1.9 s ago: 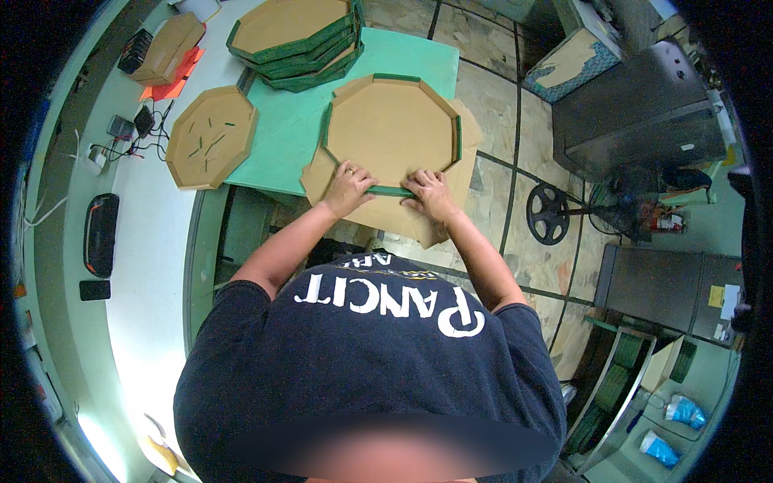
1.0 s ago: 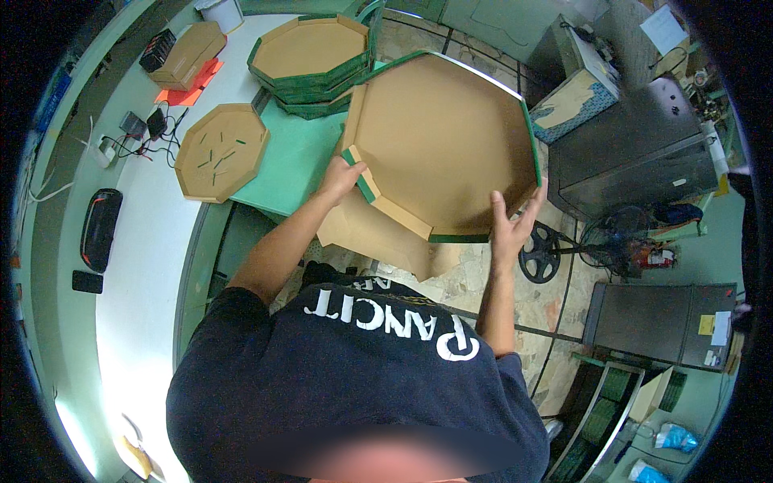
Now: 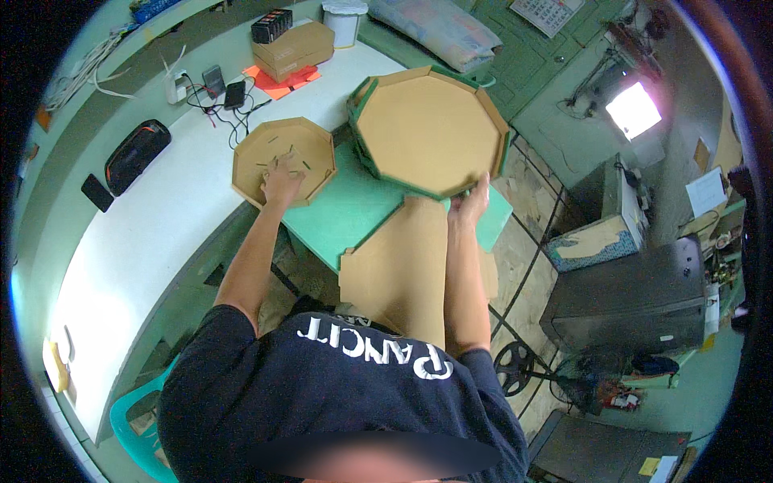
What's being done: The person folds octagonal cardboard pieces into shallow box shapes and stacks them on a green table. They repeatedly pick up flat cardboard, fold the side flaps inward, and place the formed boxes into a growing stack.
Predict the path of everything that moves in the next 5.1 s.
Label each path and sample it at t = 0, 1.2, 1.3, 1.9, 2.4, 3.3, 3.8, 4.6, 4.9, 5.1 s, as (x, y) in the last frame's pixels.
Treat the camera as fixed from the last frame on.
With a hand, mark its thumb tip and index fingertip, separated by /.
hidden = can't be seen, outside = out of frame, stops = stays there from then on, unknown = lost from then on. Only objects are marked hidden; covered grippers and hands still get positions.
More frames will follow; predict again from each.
octagonal cardboard box with green rim: (432, 130) (403, 108) stops
die-cut octagonal cardboard box blank: (408, 272) (427, 283) (426, 282) (425, 280) (434, 282) (529, 269) (503, 269) (428, 269) stops
left hand: (303, 166)/(294, 157) (391, 238)/(384, 237) (393, 239)/(386, 236) (385, 237)/(380, 229) (392, 234)/(388, 229) (462, 213)/(444, 185) (428, 191)/(424, 169) (375, 250)/(364, 231) (367, 293)/(383, 284) (380, 299)/(381, 292)
right hand: (485, 175)/(477, 171) (464, 312)/(477, 313) (463, 310)/(476, 310) (456, 307)/(470, 307) (471, 315)/(485, 311) (550, 300)/(589, 317) (554, 315)/(555, 303) (451, 326)/(449, 301) (436, 323)/(434, 311) (430, 315)/(429, 308)

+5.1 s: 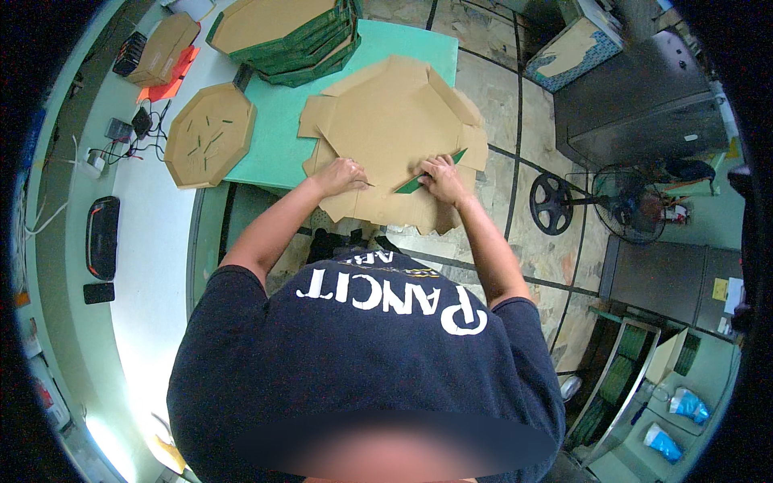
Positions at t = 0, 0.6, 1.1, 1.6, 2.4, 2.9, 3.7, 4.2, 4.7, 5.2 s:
die-cut octagonal cardboard box blank: (393, 133) (388, 132) (388, 130) (388, 126) (423, 77) (453, 94) (404, 135) (394, 128) (391, 122) (390, 123)
left hand: (363, 190)/(361, 184) (363, 186)/(362, 180) (363, 188)/(362, 180) (372, 188)/(372, 176) (374, 144)/(372, 142) (370, 141)/(364, 129) (258, 111)/(240, 107) (358, 185)/(359, 179) (365, 183)/(365, 178) (365, 202)/(364, 182)
right hand: (424, 180)/(418, 173) (407, 223)/(415, 174) (409, 187)/(416, 175) (404, 192)/(405, 174) (420, 173)/(433, 146) (527, 161)/(523, 155) (443, 175)/(444, 171) (424, 182)/(423, 175) (410, 205)/(414, 172) (410, 208)/(417, 169)

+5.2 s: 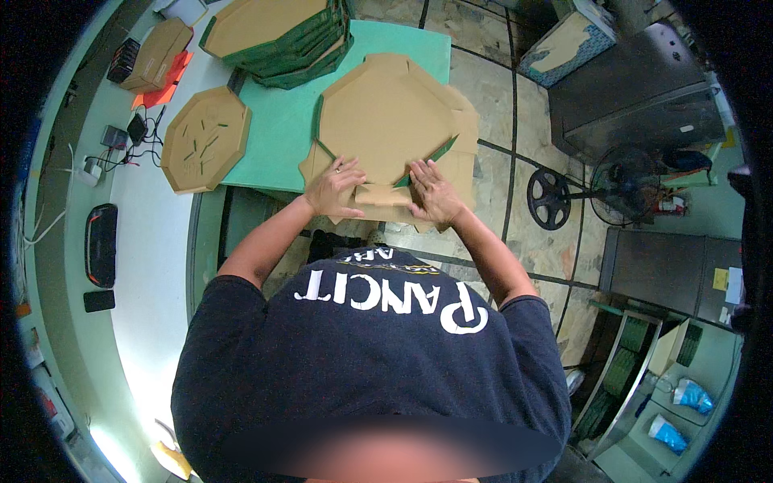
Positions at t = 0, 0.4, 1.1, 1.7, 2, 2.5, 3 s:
die-cut octagonal cardboard box blank: (385, 122) (385, 117) (442, 91) (453, 89) (446, 106) (408, 119) (383, 128)
left hand: (362, 201)/(360, 182) (367, 177)/(365, 168) (389, 163)/(382, 160) (362, 117)/(357, 106) (354, 113)/(357, 110) (314, 113)/(329, 114) (290, 116)/(303, 133)
right hand: (407, 206)/(413, 167) (404, 170)/(405, 163) (415, 174)/(420, 166) (535, 141)/(533, 133) (518, 148)/(515, 149) (472, 146)/(471, 145) (447, 148)/(446, 148)

